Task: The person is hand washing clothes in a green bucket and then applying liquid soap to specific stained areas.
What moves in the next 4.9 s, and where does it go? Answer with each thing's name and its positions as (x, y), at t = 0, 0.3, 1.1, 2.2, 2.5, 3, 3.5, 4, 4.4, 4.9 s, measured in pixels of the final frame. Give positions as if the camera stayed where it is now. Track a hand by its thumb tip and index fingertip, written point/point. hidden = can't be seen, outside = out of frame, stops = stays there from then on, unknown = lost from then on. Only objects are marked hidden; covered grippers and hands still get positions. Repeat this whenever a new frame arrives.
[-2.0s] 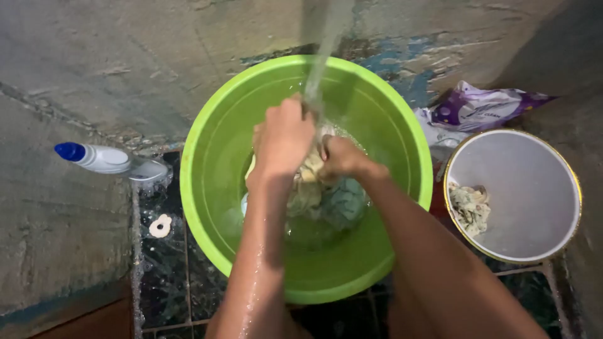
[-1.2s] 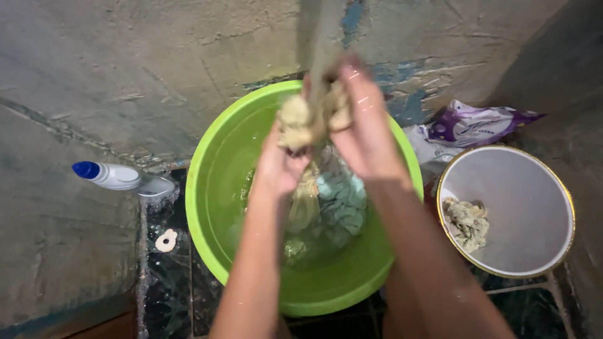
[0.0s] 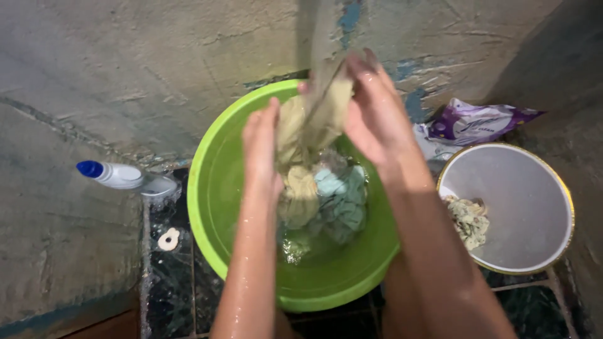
beige cloth: (313, 113) (308, 119) (320, 120) (343, 140) (444, 214) stops
yellowish tan cloth: (299, 196) (299, 196) (299, 196) (299, 196) (299, 196) (299, 196) (289, 167) (290, 122) (303, 142) (273, 123)
left hand: (273, 102)/(280, 113) (281, 117)/(304, 106) (333, 104)/(313, 91) (325, 101)/(344, 102) (354, 122)/(358, 124) (306, 168)/(303, 149) (298, 130)/(289, 119) (285, 115)/(309, 119) (295, 107)/(310, 122) (264, 115)/(289, 106)
right hand: (353, 64)/(342, 60) (351, 65)/(320, 62) (326, 81)/(297, 93) (334, 106)/(323, 119) (412, 157)/(405, 131) (306, 188)/(302, 176) (310, 150)/(314, 147) (327, 79)/(315, 69) (317, 106)/(313, 109) (278, 108)/(274, 102)

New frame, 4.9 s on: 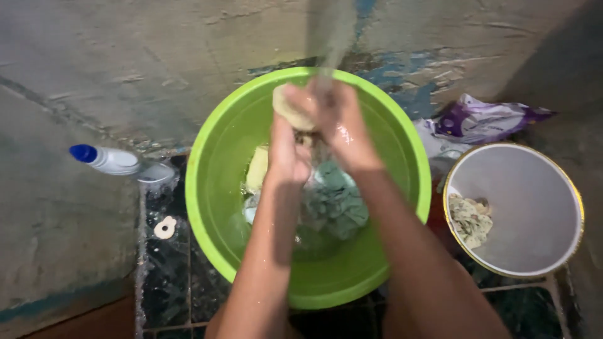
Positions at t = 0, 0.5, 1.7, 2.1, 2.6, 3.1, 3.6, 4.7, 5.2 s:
yellowish tan cloth: (296, 108) (320, 118) (470, 83) (460, 228) stops
light blue printed cloth: (334, 184) (334, 184) (334, 184) (334, 184) (326, 180) (313, 156) (325, 92) (300, 112) (294, 111)
left hand: (278, 101)/(304, 93) (333, 95)/(316, 91) (276, 74)/(293, 68) (295, 85)/(304, 82) (305, 145)/(302, 145) (290, 86)/(298, 95) (280, 101)/(309, 110) (299, 84)/(272, 75) (304, 89)/(300, 84)
right hand: (296, 94)/(292, 87) (333, 78)/(309, 93) (479, 65)/(473, 31) outside/(575, 33) (332, 180)/(329, 173) (290, 112)/(286, 101) (369, 44)/(356, 38) (322, 87)/(309, 86) (320, 87)/(296, 88)

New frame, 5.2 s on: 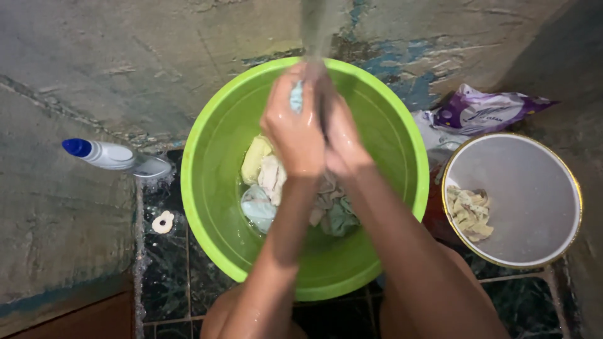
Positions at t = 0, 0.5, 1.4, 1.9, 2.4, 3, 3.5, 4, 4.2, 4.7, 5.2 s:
light blue printed cloth: (298, 97) (309, 139) (465, 205) stops
dusty pink cloth: (323, 200) (323, 200) (323, 200) (327, 161) (311, 111) (297, 116) (304, 101) (296, 93) (303, 85) (315, 82) (309, 115)
left hand: (308, 74)/(304, 69) (273, 67)/(288, 111) (308, 80)/(319, 80) (333, 126)/(319, 125) (261, 73)/(277, 76) (284, 77)/(300, 78) (302, 77)/(280, 83) (307, 91)/(314, 103) (314, 82)/(308, 76) (349, 84)/(330, 76) (289, 84)/(303, 83)
right hand: (324, 72)/(299, 75) (306, 100)/(301, 109) (384, 53)/(357, 58) (308, 180)/(302, 144) (311, 68)/(301, 80) (300, 77)/(311, 87) (334, 64)/(320, 68) (308, 80)/(325, 77) (329, 60)/(336, 59) (353, 46)/(329, 70) (301, 84)/(298, 86)

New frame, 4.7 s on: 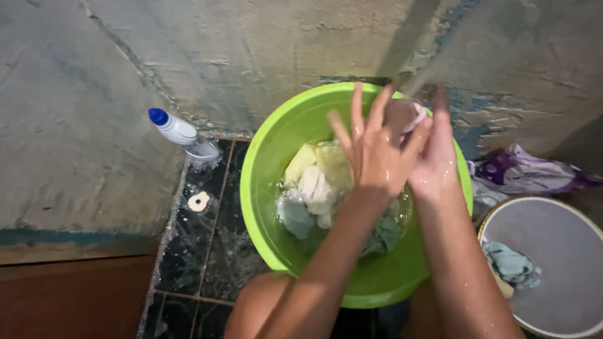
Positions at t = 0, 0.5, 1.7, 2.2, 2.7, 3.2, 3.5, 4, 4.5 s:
dusty pink cloth: (407, 116) (380, 143) (491, 133) (547, 290) stops
white cloth: (401, 194) (401, 194) (401, 194) (401, 194) (380, 188) (364, 177) (385, 133) (403, 162) (400, 144)
left hand: (429, 125)/(411, 113) (367, 110)/(378, 112) (391, 125)/(404, 122) (390, 136)/(401, 132) (386, 171)/(374, 170) (371, 141)/(358, 145) (342, 125)/(363, 125) (394, 134)/(392, 147) (365, 124)/(361, 129)
right hand: (439, 93)/(412, 108) (386, 114)/(380, 114) (521, 120)/(504, 98) outside/(595, 108) (367, 193)/(366, 175) (364, 166)/(365, 151) (404, 110)/(386, 100) (406, 129)/(413, 130) (432, 112)/(430, 114)

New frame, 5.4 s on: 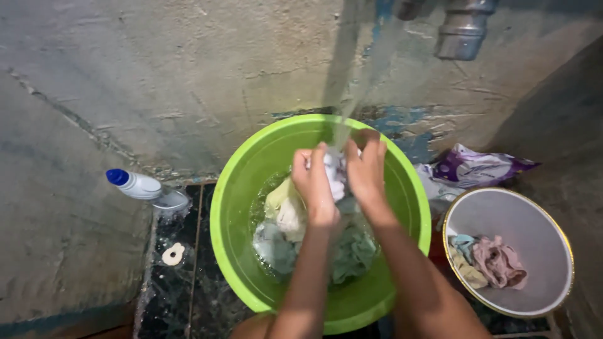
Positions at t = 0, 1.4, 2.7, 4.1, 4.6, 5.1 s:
white cloth: (334, 174) (337, 155) (518, 188) (442, 241) stops
pale peach cloth: (332, 233) (332, 233) (332, 233) (320, 210) (318, 153) (325, 170)
left hand: (319, 147)/(321, 156) (361, 146)/(341, 128) (338, 152)/(342, 152) (313, 172)/(309, 171) (278, 153)/(294, 155) (316, 146)/(324, 157)
right hand: (349, 140)/(354, 138) (348, 137)/(331, 137) (500, 164)/(498, 126) (316, 201)/(319, 191) (361, 120)/(340, 118) (328, 140)/(329, 136)

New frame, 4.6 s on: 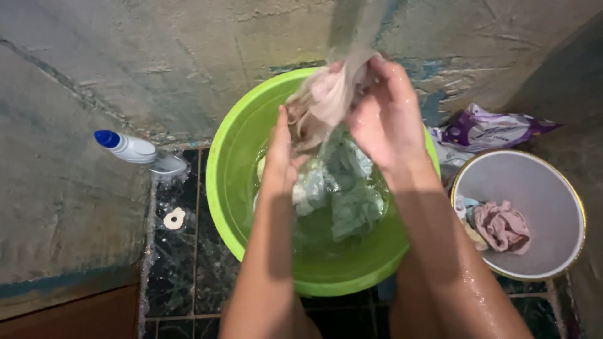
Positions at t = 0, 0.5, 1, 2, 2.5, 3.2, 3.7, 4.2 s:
pale peach cloth: (325, 102) (333, 125) (323, 100) (331, 116) (422, 107) (485, 199) stops
pale blue cloth: (345, 162) (345, 162) (345, 162) (345, 162) (345, 162) (345, 162) (345, 159) (322, 133)
left hand: (280, 108)/(298, 111) (322, 99)/(332, 112) (298, 80)/(298, 75) (303, 68)/(315, 106) (324, 68)/(349, 76) (335, 123)/(343, 121) (327, 146)/(319, 145) (298, 114)/(307, 137)
right hand: (378, 62)/(352, 60) (336, 92)/(338, 88) (330, 77)/(315, 78) (332, 94)/(318, 106) (424, 85)/(408, 80) (436, 80)/(421, 82) (342, 203)/(332, 180) (326, 97)/(328, 101)

